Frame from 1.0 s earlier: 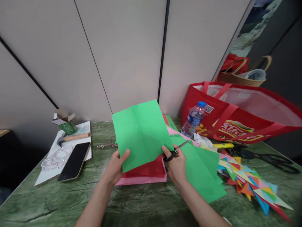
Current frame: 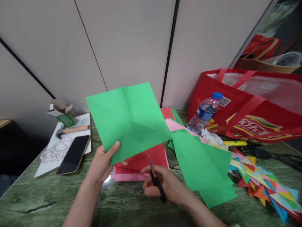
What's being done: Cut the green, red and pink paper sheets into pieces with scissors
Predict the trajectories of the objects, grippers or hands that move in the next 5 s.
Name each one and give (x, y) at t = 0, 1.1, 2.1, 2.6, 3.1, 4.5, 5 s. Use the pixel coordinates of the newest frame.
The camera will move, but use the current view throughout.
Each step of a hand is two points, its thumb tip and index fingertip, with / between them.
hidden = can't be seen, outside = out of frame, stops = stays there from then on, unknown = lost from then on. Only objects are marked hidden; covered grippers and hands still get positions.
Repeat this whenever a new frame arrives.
creased green paper sheet: (129, 121) (142, 129) (134, 131) (134, 130) stops
left hand: (123, 144)/(123, 143) (131, 149)/(130, 154) (131, 150)/(132, 152) (132, 150)/(131, 155) (131, 150)/(131, 156) (130, 150)/(131, 156) (131, 150)/(132, 158)
right hand: (144, 198)/(143, 176) (144, 186)/(144, 174) (146, 188)/(142, 175) (146, 189)/(142, 175) (147, 189)/(144, 176) (149, 187)/(144, 177) (150, 187)/(145, 178)

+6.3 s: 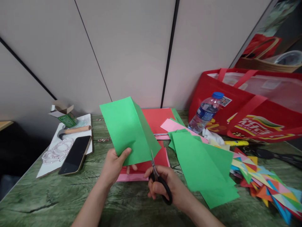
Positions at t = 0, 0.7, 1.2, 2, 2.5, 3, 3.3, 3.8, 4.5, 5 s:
creased green paper sheet: (133, 131) (134, 131) (134, 131) (139, 132) (139, 133) (139, 133) (139, 133) (139, 133) (138, 132) (141, 133)
left hand: (133, 150)/(132, 159) (133, 150)/(132, 160) (133, 150)/(132, 161) (135, 152)/(130, 166) stops

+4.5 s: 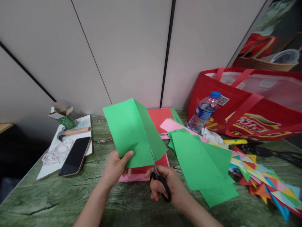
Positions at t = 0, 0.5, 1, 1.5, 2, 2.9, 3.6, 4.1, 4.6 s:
creased green paper sheet: (137, 132) (140, 133) (143, 134) (144, 135) (144, 135) (144, 135) (148, 135) stops
small black-handled scissors: (157, 173) (159, 173) (159, 173) (159, 172) (159, 172) (159, 172) (162, 170) stops
left hand: (134, 152)/(130, 167) (136, 154)/(130, 169) (136, 154)/(128, 167) (135, 153)/(130, 160) unknown
right hand: (148, 183)/(146, 178) (151, 183)/(149, 176) (148, 182)/(152, 178) (148, 179)/(152, 178) (148, 179)/(153, 178) (148, 179)/(152, 178) (150, 179)/(152, 170) (152, 177)/(149, 164) (151, 177)/(150, 163)

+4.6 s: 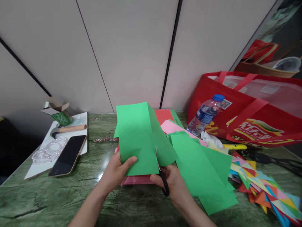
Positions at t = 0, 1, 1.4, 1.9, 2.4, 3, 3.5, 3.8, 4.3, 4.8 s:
creased green paper sheet: (147, 137) (146, 138) (140, 135) (135, 183) (156, 161) (145, 129) (142, 131) (125, 127) (129, 131) (133, 134)
small black-handled scissors: (161, 174) (160, 173) (157, 180) (210, 153) (183, 163) (182, 164) (181, 163) (151, 188) (146, 191) (150, 188)
left hand: (137, 158)/(137, 157) (136, 158)/(137, 155) (131, 153)/(127, 157) (118, 196)/(120, 204) (103, 157)/(113, 137) (137, 157)/(133, 149) (139, 153)/(133, 143) (129, 146)/(120, 134) unknown
right hand: (149, 183)/(148, 166) (146, 179)/(154, 177) (147, 195)/(145, 182) (197, 150)/(198, 145) (175, 158)/(172, 154) (172, 159)/(177, 156) (170, 158)/(172, 153) (139, 195)/(141, 184) (136, 209)/(137, 187) (142, 201)/(140, 184)

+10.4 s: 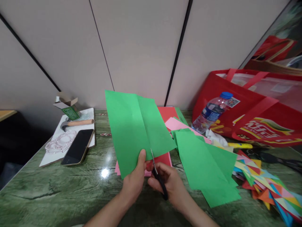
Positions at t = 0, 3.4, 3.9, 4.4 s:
right hand: (145, 184)/(149, 175) (148, 179)/(153, 168) (149, 174)/(153, 171) (153, 188)/(152, 176)

